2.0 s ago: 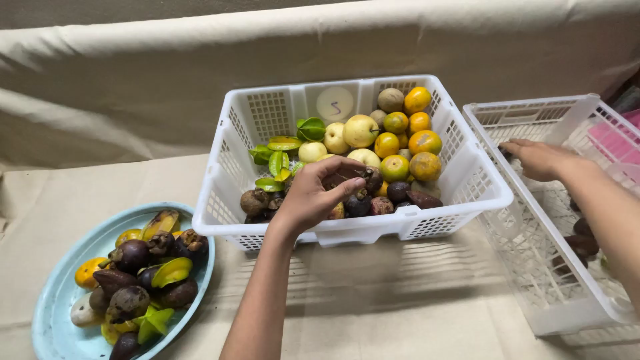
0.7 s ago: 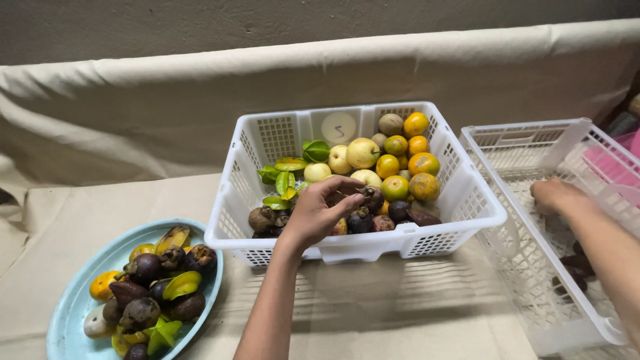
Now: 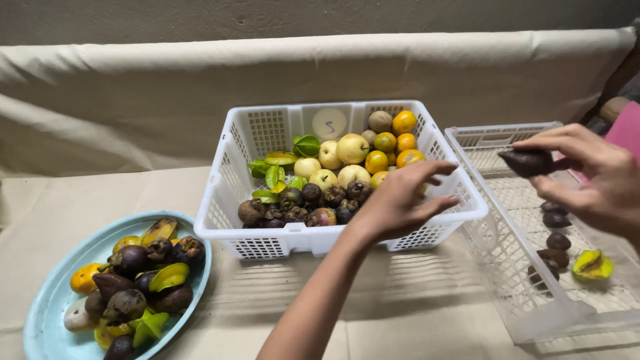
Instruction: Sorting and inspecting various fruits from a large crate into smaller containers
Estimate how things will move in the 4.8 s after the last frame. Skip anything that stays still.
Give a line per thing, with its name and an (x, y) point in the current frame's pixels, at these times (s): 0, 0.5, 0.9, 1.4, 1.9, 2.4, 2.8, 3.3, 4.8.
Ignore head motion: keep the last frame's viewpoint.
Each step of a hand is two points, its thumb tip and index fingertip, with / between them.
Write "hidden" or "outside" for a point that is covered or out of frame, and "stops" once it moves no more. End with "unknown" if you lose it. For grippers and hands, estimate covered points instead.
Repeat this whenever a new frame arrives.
pointed dark brown snake fruit: (527, 161) (454, 180) (397, 176) (362, 170) (359, 183) (355, 185) (354, 183) (350, 183) (349, 184)
left hand: (456, 203)/(454, 171) (451, 181)/(451, 166) (398, 171)/(396, 162) (358, 174)/(355, 153) (359, 188)/(353, 168) (358, 191)/(347, 178) (357, 186)/(352, 164) (355, 185)/(349, 172) (345, 177)/(342, 169)
right hand: (533, 178)/(523, 145) (451, 203)/(462, 164) (396, 193)/(405, 160) (369, 177)/(365, 156) (370, 180)/(363, 165) (356, 204)/(351, 176) (360, 191)/(359, 152) (358, 195)/(351, 158) (350, 198)/(344, 169)

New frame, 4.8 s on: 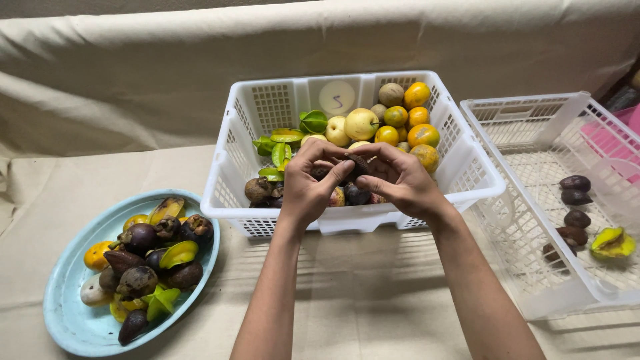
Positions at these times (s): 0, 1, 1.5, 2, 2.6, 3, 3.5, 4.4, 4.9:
pointed dark brown snake fruit: (356, 167) (359, 156) (360, 155) (364, 153) (367, 154) (364, 150) (361, 150) (161, 202) (177, 228)
left hand: (352, 159)/(349, 150) (358, 167)/(351, 146) (357, 165)/(351, 143) (357, 167)/(351, 138) (361, 169)/(357, 147) (353, 161)/(347, 150) (364, 165)/(355, 143) (171, 215)/(150, 207) (187, 237)/(165, 235)
right hand: (357, 182)/(350, 151) (368, 168)/(361, 145) (368, 173)/(364, 145) (367, 171)/(366, 142) (366, 177)/(373, 145) (373, 168)/(376, 144) (374, 164)/(381, 147) (376, 162)/(377, 144) (375, 163)/(375, 144)

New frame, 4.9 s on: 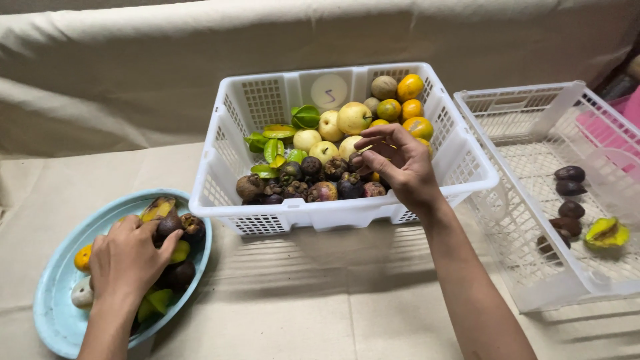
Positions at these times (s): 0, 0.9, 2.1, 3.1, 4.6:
pointed dark brown snake fruit: (168, 226) (159, 229) (156, 235) stops
small oval dark snake fruit: (570, 188) (570, 188) (558, 196) (517, 136) (351, 149)
left hand: (178, 235)/(157, 233) (165, 236)/(147, 234) (295, 258)/(295, 238) (470, 173)/(471, 132) (352, 163)/(354, 136)
right hand: (366, 156)/(366, 136) (421, 153)/(420, 134) (555, 200)/(553, 180) (530, 153)/(537, 121) (358, 150)/(357, 133)

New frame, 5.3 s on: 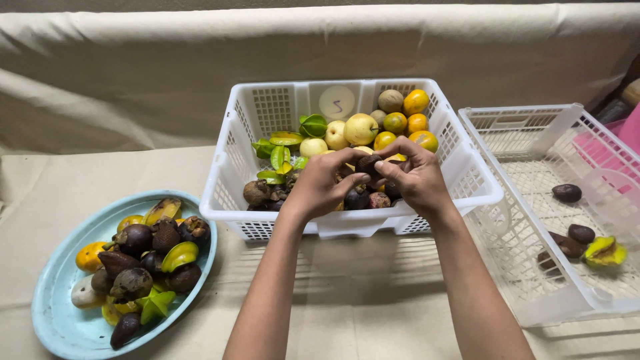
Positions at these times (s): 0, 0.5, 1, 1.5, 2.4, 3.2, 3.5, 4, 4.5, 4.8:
small oval dark snake fruit: (369, 165) (368, 162) (367, 165) (366, 168) (366, 166) (365, 165) (365, 166) (365, 163) (360, 155) (364, 157)
left hand: (367, 174)/(373, 152) (364, 172)/(368, 151) (366, 176)/(373, 156) (366, 185)/(370, 157) (366, 185)/(369, 151) (366, 181)/(367, 149) (368, 185)/(369, 151) (368, 180)/(367, 149) (364, 164)/(358, 146) (368, 165)/(362, 150)
right hand: (378, 163)/(375, 154) (371, 158)/(365, 146) (373, 161)/(370, 150) (366, 167)/(370, 157) (373, 168)/(371, 158) (374, 165)/(368, 151) (373, 169)/(370, 158) (373, 164)/(366, 143) (374, 170)/(367, 136) (367, 174)/(366, 134)

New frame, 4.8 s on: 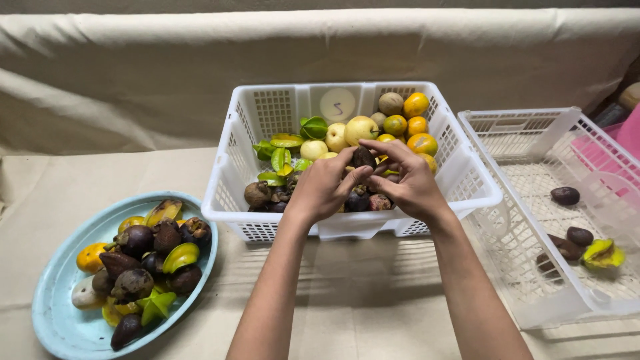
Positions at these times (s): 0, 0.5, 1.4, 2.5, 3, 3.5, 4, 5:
left hand: (366, 166)/(361, 152) (355, 165)/(362, 145) (360, 168)/(353, 155) (371, 175)/(370, 138) (369, 178)/(371, 155) (368, 165)/(371, 145) (364, 163)/(368, 152) (367, 171)/(371, 147)
right hand: (366, 176)/(365, 136) (374, 168)/(371, 137) (371, 171)/(381, 145) (374, 166)/(377, 150) (372, 171)/(375, 155) (376, 167)/(380, 153) (367, 177)/(374, 154) (379, 167)/(382, 150)

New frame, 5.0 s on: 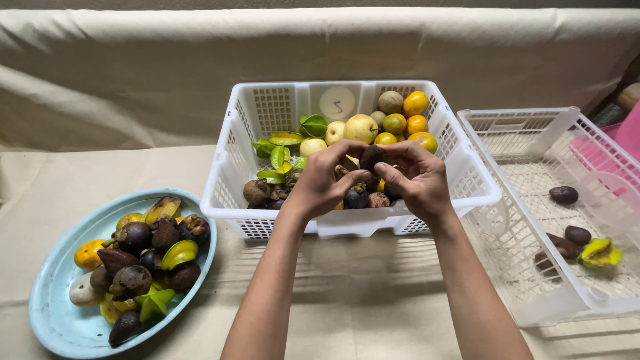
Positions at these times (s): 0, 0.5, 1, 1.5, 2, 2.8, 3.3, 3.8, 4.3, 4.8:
small oval dark snake fruit: (372, 158) (367, 152) (370, 155) (371, 149) (365, 151) (363, 158) (377, 152) (350, 171) (347, 175) (345, 178)
left hand: (367, 169)/(372, 145) (366, 163)/(359, 150) (367, 165)/(360, 154) (361, 157)/(358, 146) (364, 159)/(364, 141) (366, 165)/(351, 158) (363, 153)/(356, 160) (341, 142)/(337, 148) stops
right hand: (380, 166)/(382, 148) (374, 172)/(381, 130) (368, 174)/(373, 149) (370, 169)/(379, 142) (368, 167)/(375, 145) (369, 181)/(368, 147) (377, 165)/(383, 150) (353, 182)/(356, 166) (336, 185)/(341, 174) (380, 148)/(375, 133)

